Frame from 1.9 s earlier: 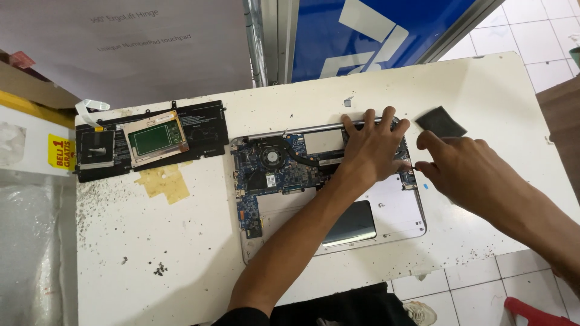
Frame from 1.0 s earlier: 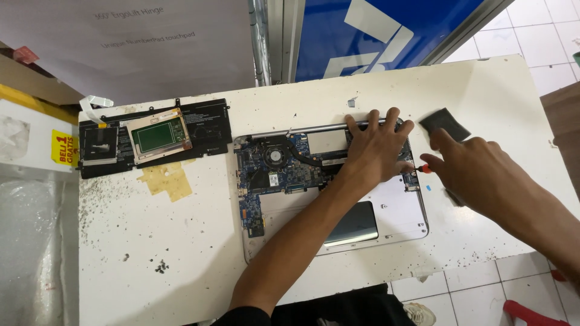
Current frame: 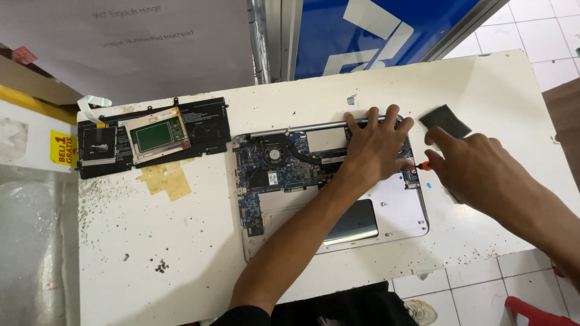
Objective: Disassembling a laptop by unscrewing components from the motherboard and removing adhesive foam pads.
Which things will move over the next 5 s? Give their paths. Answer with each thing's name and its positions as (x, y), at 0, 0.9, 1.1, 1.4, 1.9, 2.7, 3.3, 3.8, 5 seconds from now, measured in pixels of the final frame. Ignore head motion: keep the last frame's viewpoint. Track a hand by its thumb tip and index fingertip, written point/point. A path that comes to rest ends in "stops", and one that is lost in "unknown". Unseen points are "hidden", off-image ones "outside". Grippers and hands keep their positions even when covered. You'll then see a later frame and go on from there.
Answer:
orange and black precision screwdriver: (426, 166) (427, 166) (426, 166) (427, 165) (427, 164) (427, 166) (424, 167) (429, 164) (454, 170)
right hand: (432, 155)/(432, 140) (430, 159)/(438, 138) (429, 163)/(433, 139) (425, 173)/(430, 142) (427, 169)/(426, 142) (421, 166)/(432, 134) (420, 172)/(435, 140) (421, 172)/(428, 146) (448, 177)/(454, 167)

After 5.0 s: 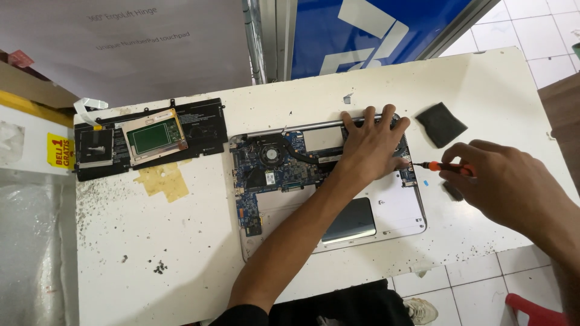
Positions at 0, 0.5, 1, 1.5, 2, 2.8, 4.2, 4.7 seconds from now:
orange and black precision screwdriver: (448, 168) (481, 193) (483, 202) (406, 224) (387, 216) (414, 209) (446, 195) (445, 195)
tiny laptop screw: hidden (429, 165) (440, 175) (261, 238) (112, 291) (115, 277) hidden hidden
left hand: (408, 165)/(404, 125) (417, 176)/(430, 154) (437, 174)/(424, 178) (278, 254)/(268, 247) (113, 294)/(99, 295) (114, 284)/(111, 279) (138, 287)/(157, 254) (127, 303)/(142, 274)
right hand: (442, 174)/(448, 164) (469, 194)/(476, 187) (472, 204)/(481, 195) (416, 234)/(406, 221) (398, 227)/(387, 217) (423, 213)/(411, 203) (455, 205)/(447, 203) (455, 203)/(447, 200)

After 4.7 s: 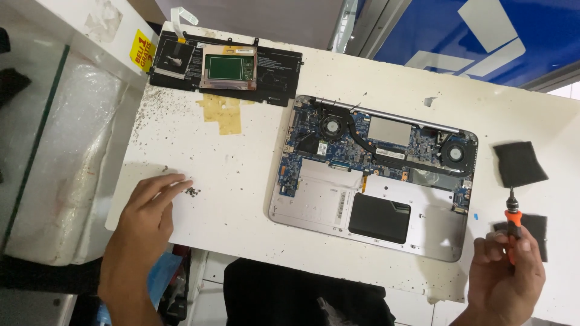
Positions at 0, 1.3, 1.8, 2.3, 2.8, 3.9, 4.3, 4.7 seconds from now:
orange and black precision screwdriver: (514, 228) (547, 256) stops
left hand: (168, 202)/(189, 182) (372, 204)/(392, 194) (442, 186)/(493, 157) (453, 209)/(485, 164) (460, 216)/(498, 163) (465, 221)/(498, 165) stops
right hand: (522, 240)/(512, 235) (571, 259)/(552, 251) (567, 261)/(545, 253) (566, 259)/(546, 253) stops

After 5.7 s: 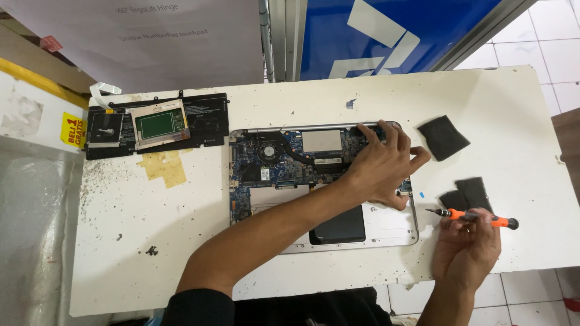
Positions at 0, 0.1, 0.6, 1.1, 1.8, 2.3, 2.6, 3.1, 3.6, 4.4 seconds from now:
orange and black precision screwdriver: (474, 217) (474, 217) (473, 217) (474, 217) (472, 217) (432, 229) (367, 221) (362, 224) (338, 215) (462, 197)
left hand: (405, 210)/(411, 151) (406, 210)/(411, 150) (405, 207)/(410, 150) (405, 207)/(410, 152) (419, 203)/(416, 141) (286, 78)/(328, 58) (289, 78)/(325, 63) (267, 61)/(295, 55) (241, 74)/(256, 66) (231, 60)/(293, 64)
right hand: (488, 213)/(472, 214) (488, 213)/(473, 214) (486, 213)/(472, 214) (487, 213)/(470, 215) (484, 214)/(470, 217) (433, 237)/(429, 217) (345, 219)/(344, 217) (328, 227)/(332, 220) (301, 253)/(324, 225) (483, 185)/(444, 185)

